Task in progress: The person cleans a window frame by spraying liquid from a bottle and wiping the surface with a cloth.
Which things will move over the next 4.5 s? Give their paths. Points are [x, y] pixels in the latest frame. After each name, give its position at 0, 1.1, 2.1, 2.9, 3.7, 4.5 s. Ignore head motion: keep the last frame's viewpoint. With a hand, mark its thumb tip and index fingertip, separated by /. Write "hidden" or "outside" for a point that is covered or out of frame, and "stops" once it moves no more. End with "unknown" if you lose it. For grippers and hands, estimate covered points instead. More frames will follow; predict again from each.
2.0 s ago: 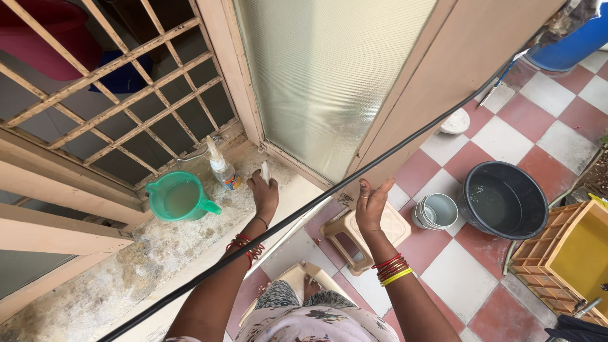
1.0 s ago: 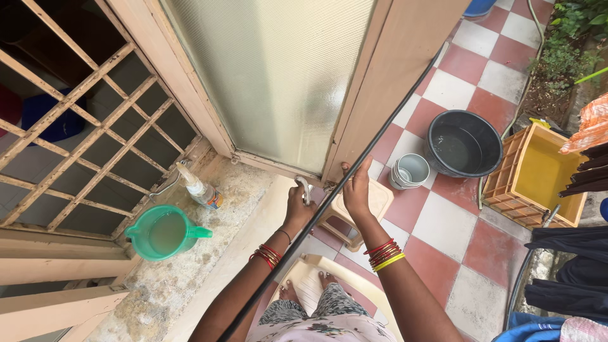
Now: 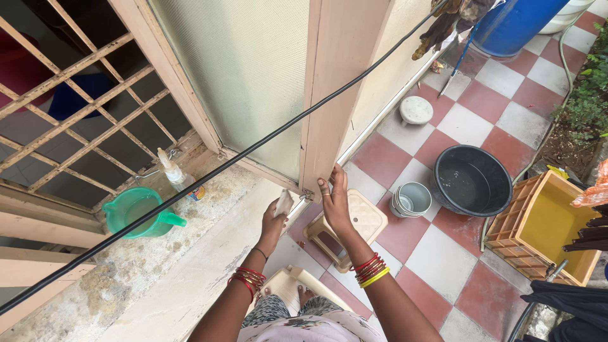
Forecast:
small white cloth: [283, 203] [320, 217] [321, 206] [304, 209] [337, 202] [314, 202]
left hand: [287, 216]/[288, 201] [316, 232]/[316, 214] [280, 239]/[279, 227] [278, 246]/[278, 236] [284, 246]/[284, 237] [278, 253]/[280, 244]
right hand: [319, 180]/[330, 163] [320, 212]/[313, 213] [326, 199]/[322, 201] [306, 201]/[300, 200] [340, 203]/[331, 197] [318, 214]/[318, 195]

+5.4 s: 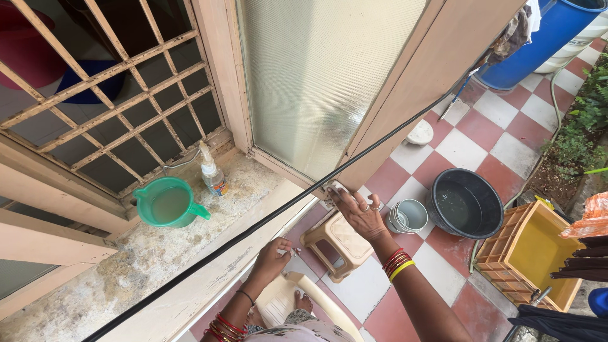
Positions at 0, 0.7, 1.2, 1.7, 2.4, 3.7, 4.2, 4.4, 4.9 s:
small white cloth: [337, 189] [346, 179] [365, 163] [359, 166] [387, 106] [398, 87] [405, 90] [407, 90] [436, 66]
left hand: [290, 255]/[289, 245] [288, 256]/[288, 250] [287, 259]/[286, 252] [286, 258]/[285, 251] [300, 240]/[301, 229] [382, 136]/[404, 92] [412, 134]/[415, 96] [417, 132]/[419, 93] [430, 104]/[454, 64]
right hand: [349, 206]/[332, 192] [354, 193]/[334, 179] [359, 179]/[352, 165] [360, 181]/[344, 166] [389, 128]/[374, 109] [390, 122]/[399, 102] [410, 133]/[421, 118] [444, 131]/[448, 113] [441, 147]/[433, 121]

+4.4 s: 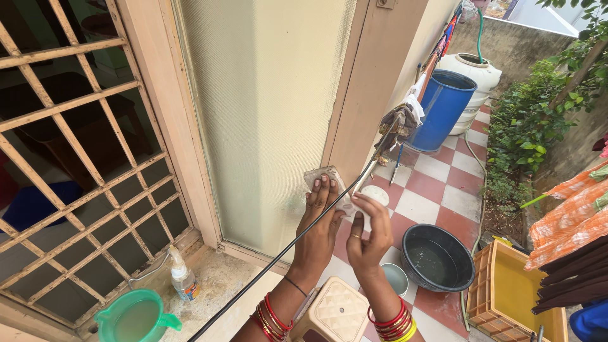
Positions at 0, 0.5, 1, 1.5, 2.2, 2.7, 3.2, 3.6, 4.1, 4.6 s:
small white cloth: [325, 181] [339, 163] [354, 141] [374, 83] [365, 123] [380, 84] [379, 76] [386, 15] [423, 33] outside
left hand: [341, 213]/[334, 183] [344, 190]/[350, 161] [354, 174]/[367, 144] [364, 126]/[390, 87] [338, 152]/[362, 130] [319, 135]/[343, 136] [335, 109]/[364, 100] [343, 92]/[371, 81] [356, 84]/[388, 56] [378, 70]/[401, 45]
right hand: [359, 211]/[355, 197] [361, 224]/[347, 204] [377, 201]/[364, 185] [398, 156]/[399, 121] [351, 155]/[365, 124] [370, 115]/[369, 73] [367, 109]/[362, 76] [388, 57]/[362, 16] [411, 67]/[393, 28] [460, 1]/outside

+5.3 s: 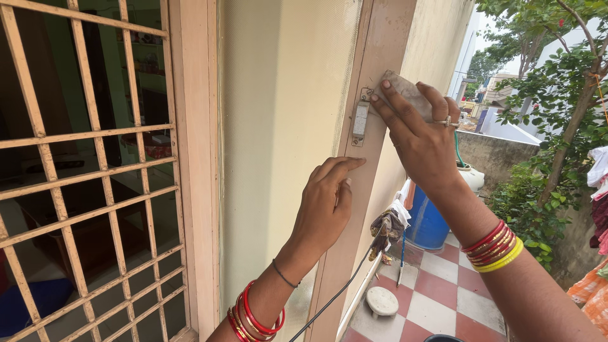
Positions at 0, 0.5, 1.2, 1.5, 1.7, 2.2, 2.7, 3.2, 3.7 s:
small white cloth: [404, 95] [411, 74] [365, 77] [367, 64] [373, 24] [372, 53] outside outside outside
left hand: [348, 188]/[361, 164] [341, 169]/[355, 129] [349, 167]/[338, 118] [350, 169]/[342, 120] [353, 169]/[355, 112] [351, 167]/[354, 108] [351, 168]/[358, 107] [347, 166]/[354, 103] [339, 164]/[349, 104]
right hand: [393, 121]/[377, 96] [399, 104]/[385, 79] [376, 103]/[347, 90] [377, 85]/[352, 74] [385, 48]/[358, 36] [378, 77]/[355, 59] outside outside outside

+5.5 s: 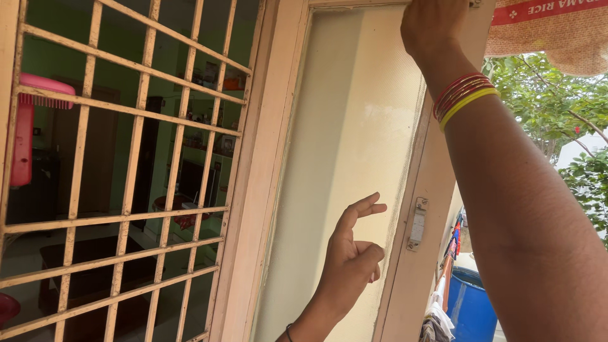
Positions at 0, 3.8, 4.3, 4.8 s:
left hand: [376, 258]/[376, 199] [226, 257]/[232, 220] [228, 266]/[235, 230] [232, 275]/[238, 237]

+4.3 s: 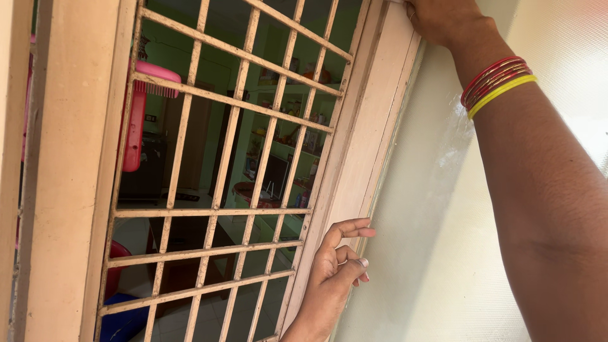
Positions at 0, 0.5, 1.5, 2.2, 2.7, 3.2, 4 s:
small white cloth: hidden hidden [390, 46] [388, 84] [388, 103] [387, 121] [379, 161]
left hand: [362, 267]/[367, 227] [367, 278]/[372, 236] [374, 285]/[379, 245] [364, 294]/[365, 247] [362, 292]/[356, 244] [366, 303]/[361, 252] [362, 325]/[358, 270]

